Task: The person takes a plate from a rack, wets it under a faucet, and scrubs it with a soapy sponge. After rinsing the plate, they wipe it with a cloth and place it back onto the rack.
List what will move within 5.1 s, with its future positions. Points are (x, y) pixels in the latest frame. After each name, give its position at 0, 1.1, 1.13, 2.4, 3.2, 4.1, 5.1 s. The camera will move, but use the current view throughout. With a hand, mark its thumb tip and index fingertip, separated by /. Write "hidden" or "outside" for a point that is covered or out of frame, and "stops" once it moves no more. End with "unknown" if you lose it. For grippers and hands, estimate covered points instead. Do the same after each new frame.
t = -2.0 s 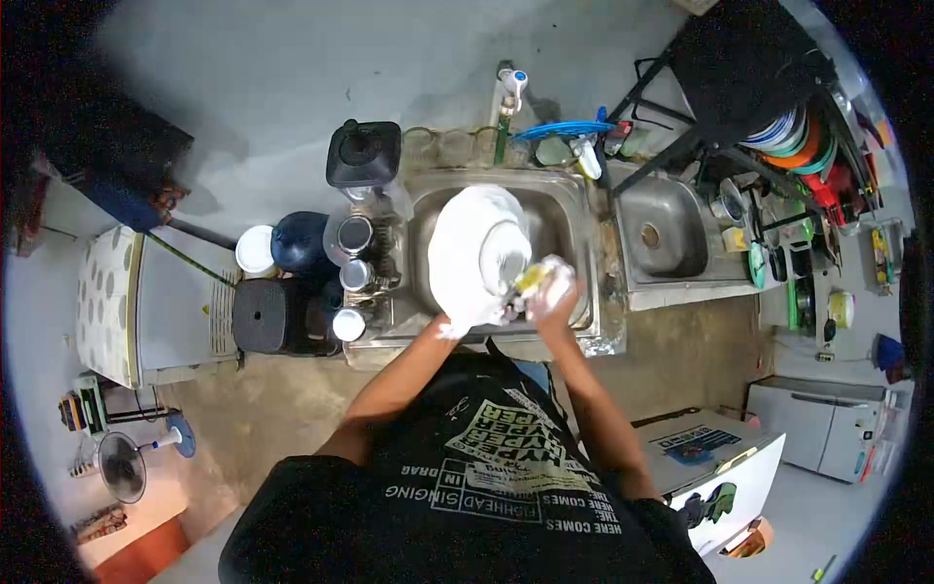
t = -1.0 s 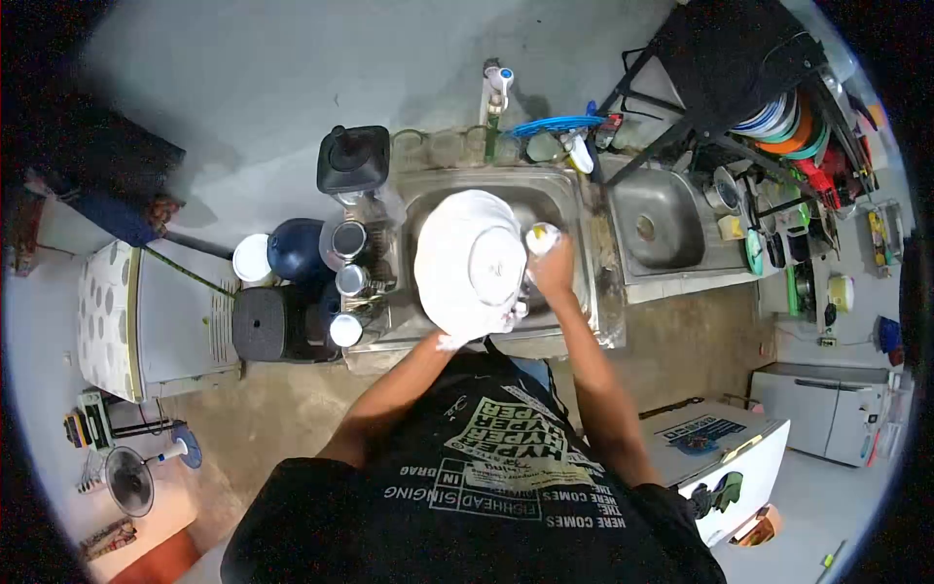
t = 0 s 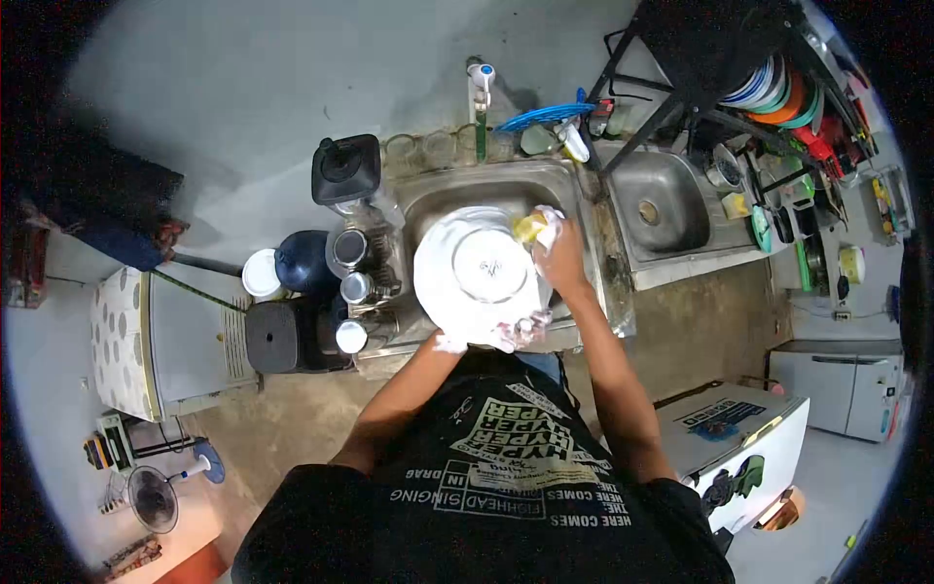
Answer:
white plate with colorful patterned rim: (480, 274) (473, 259) (476, 259) (514, 267) (529, 262) (544, 288) (551, 284)
yellow sponge: (534, 228) (578, 235) (569, 230) (519, 334) (600, 304) (568, 266) (552, 241)
left hand: (473, 269)/(506, 256) (486, 252)/(540, 264) (488, 252)/(542, 265) (509, 238)/(497, 216) (495, 252)/(487, 230) (514, 284)/(519, 275) (517, 284)/(521, 265)
right hand: (532, 243)/(543, 218) (572, 254)/(588, 233) (567, 255)/(581, 231) (555, 289)/(520, 295) (581, 301)/(613, 284) (559, 278)/(563, 279) (544, 294)/(553, 277)

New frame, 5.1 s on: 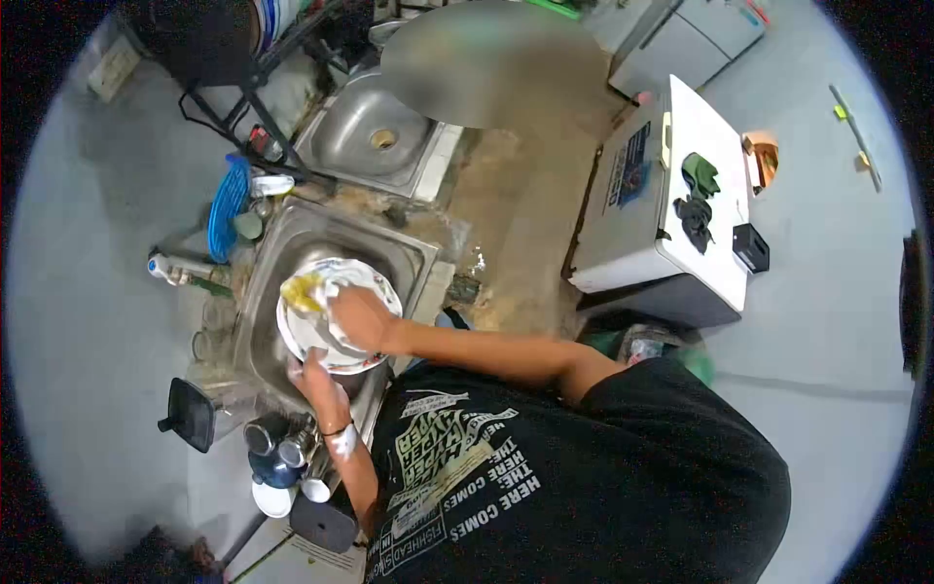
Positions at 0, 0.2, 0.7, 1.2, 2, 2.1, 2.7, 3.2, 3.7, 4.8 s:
white plate with colorful patterned rim: (339, 315) (339, 315) (335, 314) (325, 329) (316, 339) (312, 340) (301, 350) (309, 353) (298, 362) (323, 351)
yellow sponge: (304, 292) (310, 307) (317, 335) (311, 322) (283, 353) (289, 337) (276, 366) (274, 340) (274, 348) (404, 235)
left hand: (318, 351)/(309, 334) (317, 349)/(312, 339) (314, 352)/(308, 338) (306, 354)/(300, 343) (298, 360)/(291, 349) (289, 359)/(293, 350) (282, 362)/(293, 355) (281, 362)/(288, 354) (273, 374)/(287, 367) (310, 375)/(315, 370)
right hand: (346, 325)/(337, 307) (342, 335)/(334, 319) (341, 350)/(337, 329) (341, 303)/(333, 287) (338, 336)/(325, 316) (344, 328)/(334, 305) (329, 336)/(312, 314) (329, 300)/(314, 280) (326, 314)/(312, 295) (418, 244)/(426, 228)

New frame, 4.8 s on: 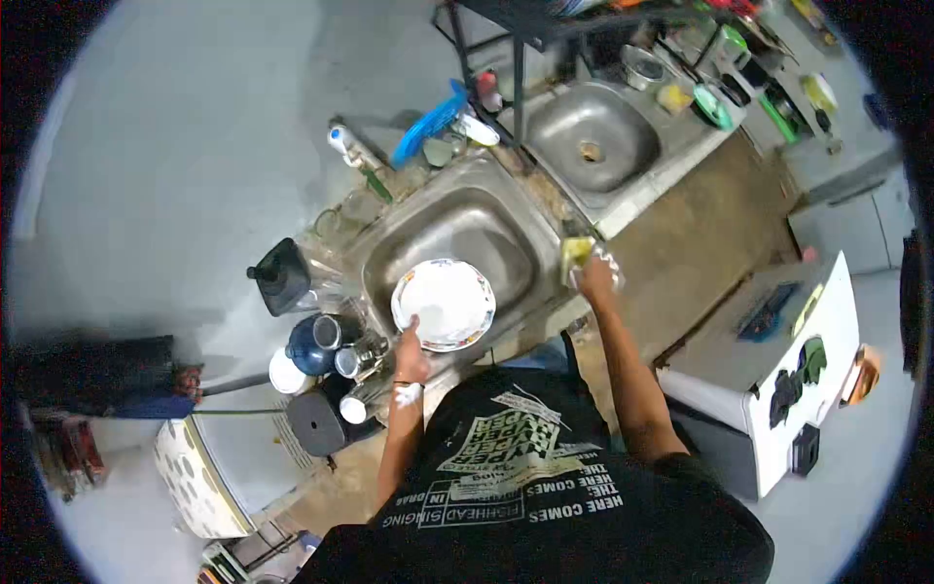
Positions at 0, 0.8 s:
white plate with colorful patterned rim: (444, 304) (434, 244)
left hand: (420, 316)/(425, 313) (410, 248)/(408, 256)
right hand: (577, 269)/(591, 260) (352, 158)/(355, 148)

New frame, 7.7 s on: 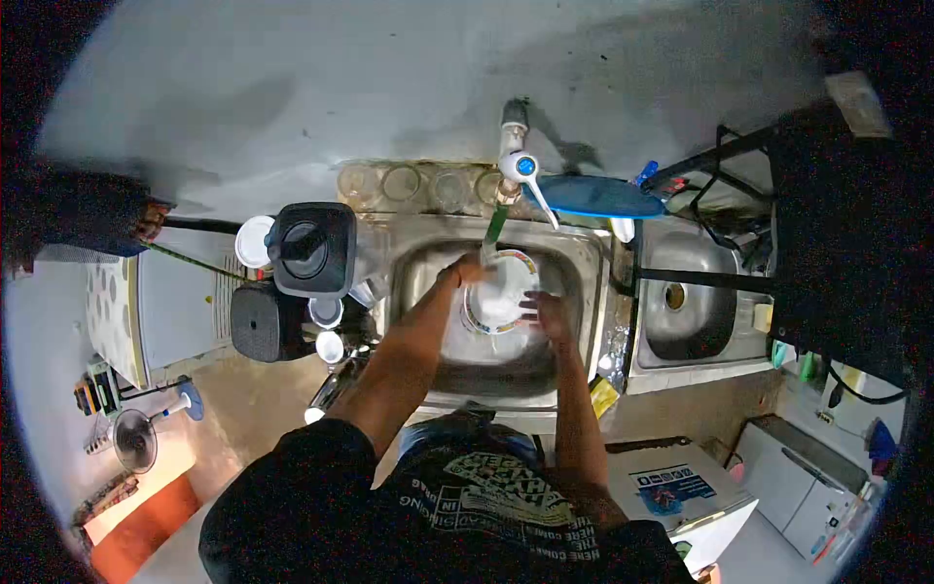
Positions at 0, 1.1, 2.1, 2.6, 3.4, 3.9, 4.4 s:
white plate with colorful patterned rim: hidden (490, 372) (477, 290) (480, 301) (478, 378) (473, 403) (490, 396)
right hand: (537, 295)/(525, 293) (591, 345)/(583, 332) (511, 175)/(511, 181) (526, 165)/(507, 175) (587, 476)/(578, 467) (506, 514)/(503, 507) (570, 552)/(569, 550)

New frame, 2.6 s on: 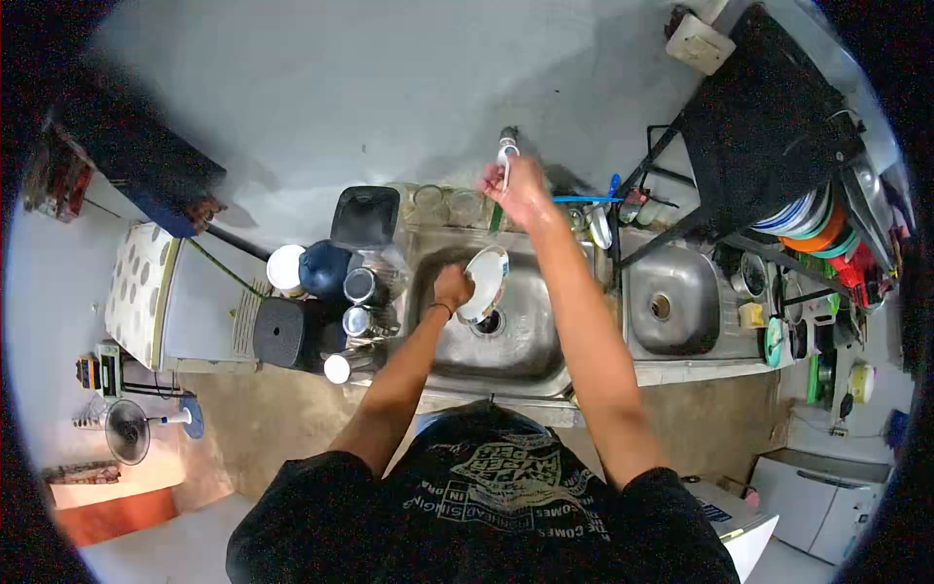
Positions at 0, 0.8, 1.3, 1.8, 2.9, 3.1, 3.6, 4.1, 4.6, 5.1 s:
white plate with colorful patterned rim: (485, 283) (482, 340) (477, 372) (493, 366) (491, 472) (494, 479) (488, 379) (475, 292) (470, 275) (470, 272)
left hand: (469, 277)/(464, 275) (451, 347)/(455, 344) (455, 376)/(468, 358) (465, 378)/(467, 355) (455, 487)/(459, 478) (455, 494)/(452, 484) (456, 396)/(466, 377) (454, 311)/(456, 293) (452, 295)/(453, 276) (452, 296)/(450, 275)
right hand: (510, 151)/(500, 159) (590, 465)/(581, 461) (509, 531)/(505, 526) (578, 571)/(577, 570) (663, 583)/outside (659, 556)/(674, 561) (615, 373)/(617, 355) (502, 176)/(522, 174) (506, 176)/(524, 167) (512, 180)/(528, 165)

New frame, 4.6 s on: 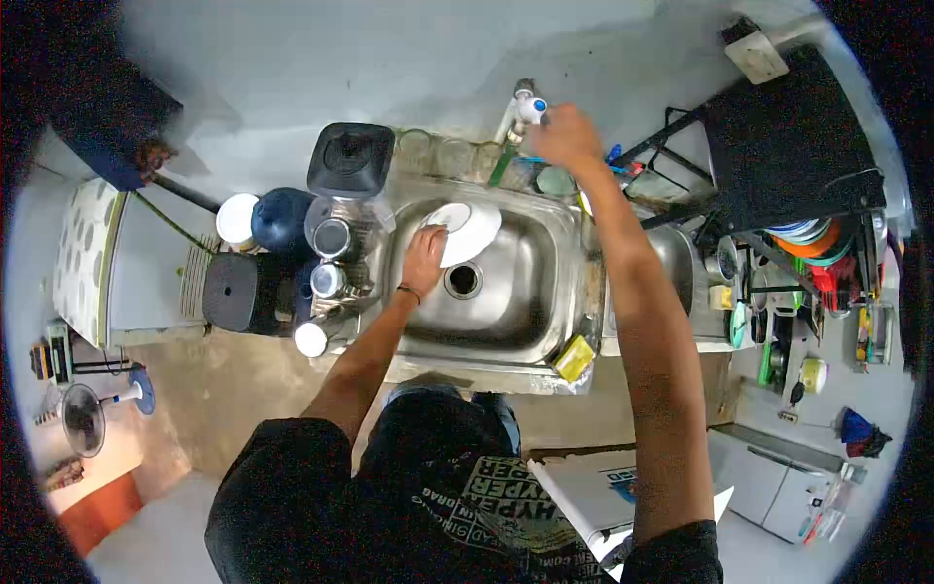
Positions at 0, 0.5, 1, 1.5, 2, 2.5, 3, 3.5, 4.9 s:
white plate with colorful patterned rim: (463, 232) (463, 229) (462, 224) (458, 224) (463, 232) (479, 247) (469, 226) (455, 258) (508, 341)
left hand: (440, 252)/(444, 232) (440, 254)/(441, 231) (442, 256)/(441, 228) (439, 251)/(435, 226) (441, 237)/(438, 228) (456, 245)/(459, 231) (445, 253)/(448, 227) (430, 271)/(427, 261) (480, 340)/(487, 328)
right hand: (531, 129)/(549, 123) (535, 134)/(552, 121) (536, 134)/(550, 122) (538, 134)/(552, 125) (540, 134)/(551, 123) (539, 135)/(550, 127) (520, 115)/(514, 123) (524, 265)/(538, 244) (590, 494)/(585, 485)

